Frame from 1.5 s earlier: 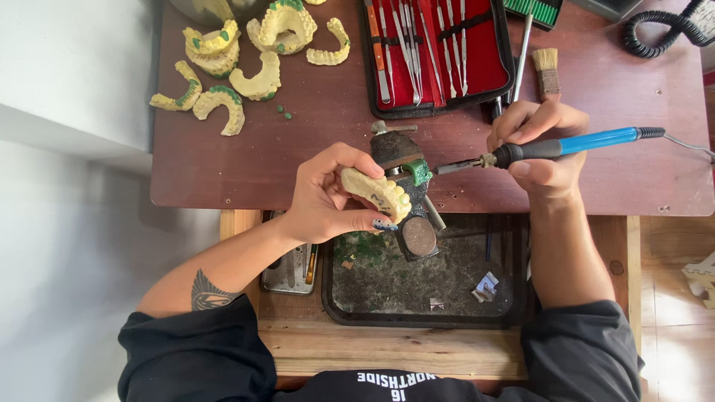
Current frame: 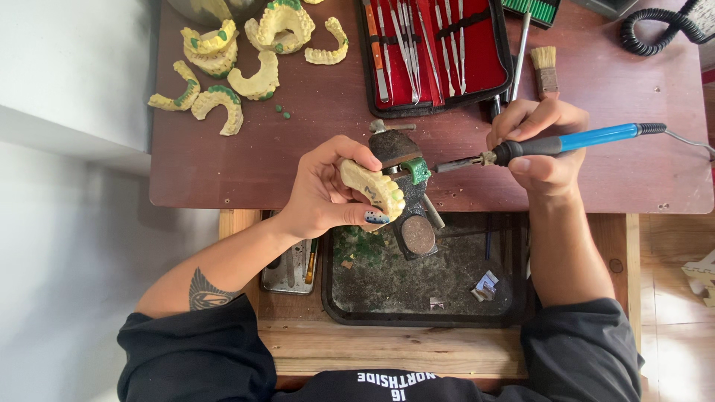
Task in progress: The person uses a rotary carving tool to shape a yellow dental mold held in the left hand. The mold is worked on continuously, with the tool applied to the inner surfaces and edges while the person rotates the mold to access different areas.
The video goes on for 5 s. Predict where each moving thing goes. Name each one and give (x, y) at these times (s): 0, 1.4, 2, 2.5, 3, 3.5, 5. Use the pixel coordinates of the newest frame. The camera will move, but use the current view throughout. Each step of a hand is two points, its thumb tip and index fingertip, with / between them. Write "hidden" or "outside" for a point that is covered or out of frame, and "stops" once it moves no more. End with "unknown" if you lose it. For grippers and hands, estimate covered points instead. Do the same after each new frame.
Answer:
blue-handled electric carving tool: (550, 146) (524, 188) (525, 188) (525, 188) (526, 186) (535, 177) (551, 143)
right hand: (514, 164)/(519, 141) (479, 219)/(496, 181) (478, 216)/(498, 181) (477, 217)/(499, 182) (479, 220)/(500, 181) (497, 206)/(509, 170) (518, 158)/(521, 138)

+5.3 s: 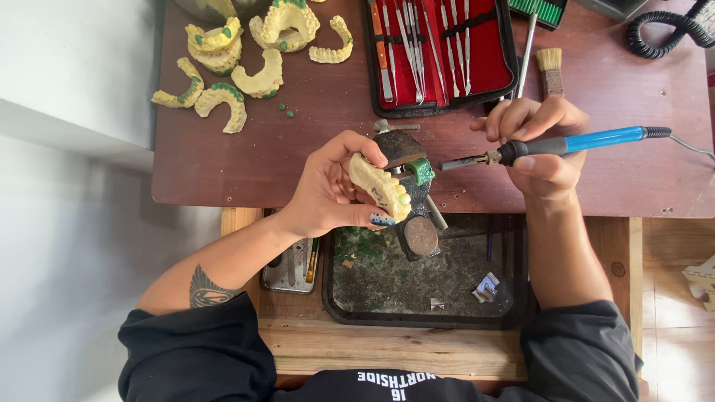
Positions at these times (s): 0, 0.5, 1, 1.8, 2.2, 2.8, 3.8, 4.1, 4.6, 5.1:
blue-handled electric carving tool: (554, 146) (560, 146) (531, 172) (528, 175) (529, 175) (528, 175) (535, 172) (556, 155) (548, 154) (549, 155)
right hand: (522, 160)/(526, 141) (526, 161)/(532, 139) (498, 204)/(505, 169) (493, 208)/(501, 172) (494, 207)/(504, 171) (492, 208)/(504, 173) (501, 203)/(509, 168) (523, 173)/(529, 148) (513, 171)/(520, 149) (515, 170)/(520, 149)

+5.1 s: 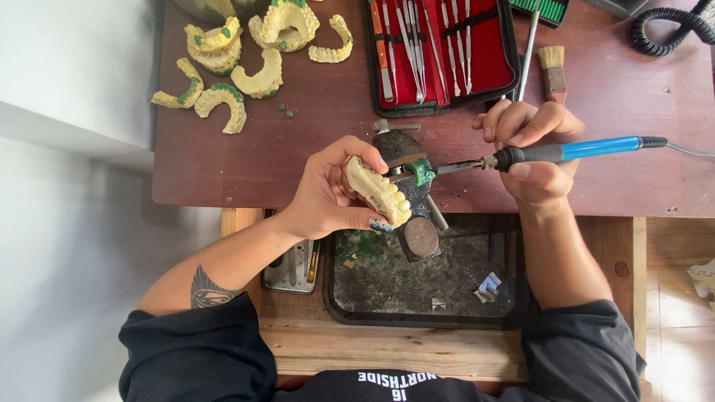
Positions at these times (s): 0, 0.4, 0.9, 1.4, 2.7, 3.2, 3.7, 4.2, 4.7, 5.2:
yellow dental mold: (379, 191) (379, 192) (379, 191) (378, 193) (377, 193) (378, 194) (378, 194) (378, 194) (375, 195) (354, 215)
blue-handled electric carving tool: (551, 154) (552, 154) (553, 153) (557, 158) (532, 177) (531, 178) (532, 179) (534, 179) (537, 175) (563, 136)
left hand: (379, 223)/(379, 172) (380, 223)/(378, 171) (380, 223)/(378, 171) (379, 224)/(373, 174) (379, 213)/(373, 170) (378, 217)/(373, 170) (380, 216)/(374, 171) (380, 216)/(375, 169) (376, 218)/(372, 171) (365, 237)/(357, 198)
right hand: (517, 169)/(522, 148) (519, 170)/(523, 149) (519, 169)/(524, 147) (528, 178)/(532, 152) (495, 208)/(505, 174) (492, 211)/(506, 176) (494, 213)/(507, 178) (495, 215)/(510, 179) (500, 210)/(516, 171) (536, 152)/(546, 119)

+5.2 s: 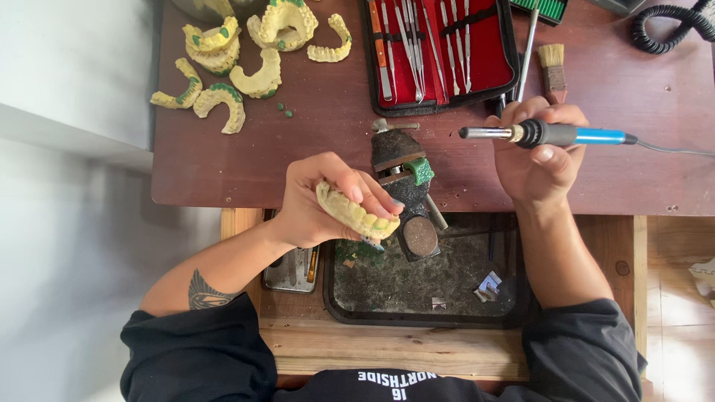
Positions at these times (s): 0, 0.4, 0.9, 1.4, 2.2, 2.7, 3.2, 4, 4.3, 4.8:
yellow dental mold: (353, 216) (353, 239) (355, 239) (371, 197) (369, 203) (370, 208) (374, 215) stops
blue-handled electric carving tool: (563, 135) (559, 138) (559, 141) (549, 148) (549, 149) (549, 149) (547, 167) (531, 178) stops
left hand: (365, 238)/(356, 199) (358, 243)/(342, 218) (355, 244)/(341, 217) (381, 226)/(370, 182) (395, 227)/(369, 191) (397, 227)/(368, 197) (404, 232)/(369, 207) stops
right hand: (536, 151)/(546, 118) (533, 156)/(535, 126) (533, 161)/(534, 132) (515, 166)/(520, 144) (510, 170)/(517, 143) (509, 170)/(517, 144) (515, 197)/(521, 162) (497, 212)/(504, 180) (497, 209)/(503, 178) (499, 206)/(503, 175)

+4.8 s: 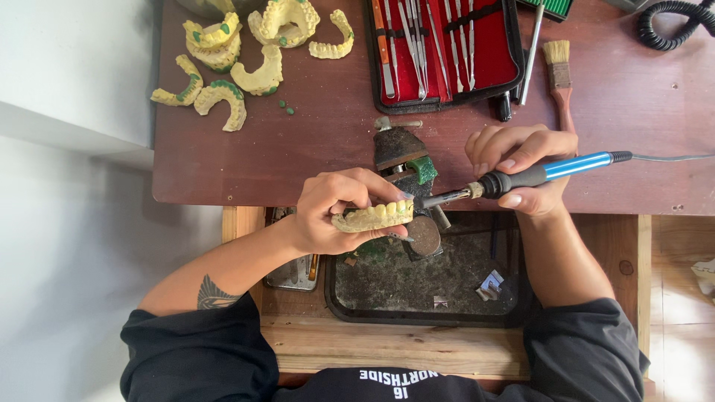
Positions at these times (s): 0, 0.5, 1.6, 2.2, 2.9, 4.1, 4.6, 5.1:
blue-handled electric carving tool: (534, 174) (533, 176) (556, 156) (552, 157) (551, 157) (553, 158) (538, 177) (533, 179)
left hand: (404, 230)/(367, 212) (407, 231)/(367, 214) (392, 225)/(367, 199) (396, 224)/(366, 192) (400, 227)/(364, 198) (400, 226)/(363, 199) (406, 229)/(368, 208) (405, 229)/(366, 208)
right hand: (502, 206)/(506, 175) (500, 206)/(504, 175) (517, 180)/(527, 150) (510, 180)/(522, 151) (509, 178)/(521, 151) (513, 180)/(524, 152) (504, 209)/(509, 177) (500, 209)/(504, 177)

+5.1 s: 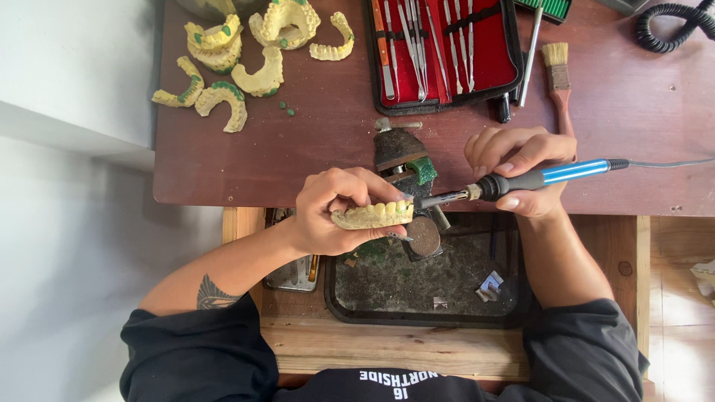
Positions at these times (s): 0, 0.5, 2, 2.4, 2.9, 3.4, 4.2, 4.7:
yellow dental mold: (374, 217) (374, 216) (374, 215) (374, 216) (372, 211) (371, 187) (371, 200) (372, 210)
blue-handled electric carving tool: (532, 180) (533, 178) (534, 176) (535, 175) (550, 168) (552, 157) (552, 159) (554, 166)
left hand: (404, 229)/(366, 209) (404, 229)/(366, 211) (404, 231)/(365, 209) (404, 229)/(365, 208) (401, 229)/(366, 204) (379, 208)/(362, 164) (385, 224)/(366, 180) (397, 232)/(374, 197)
right hand: (499, 209)/(503, 178) (501, 208)/(503, 176) (501, 203)/(504, 174) (501, 203)/(504, 173) (519, 193)/(522, 162) (514, 177)/(524, 150) (512, 178)/(523, 151) (524, 193)/(527, 161)

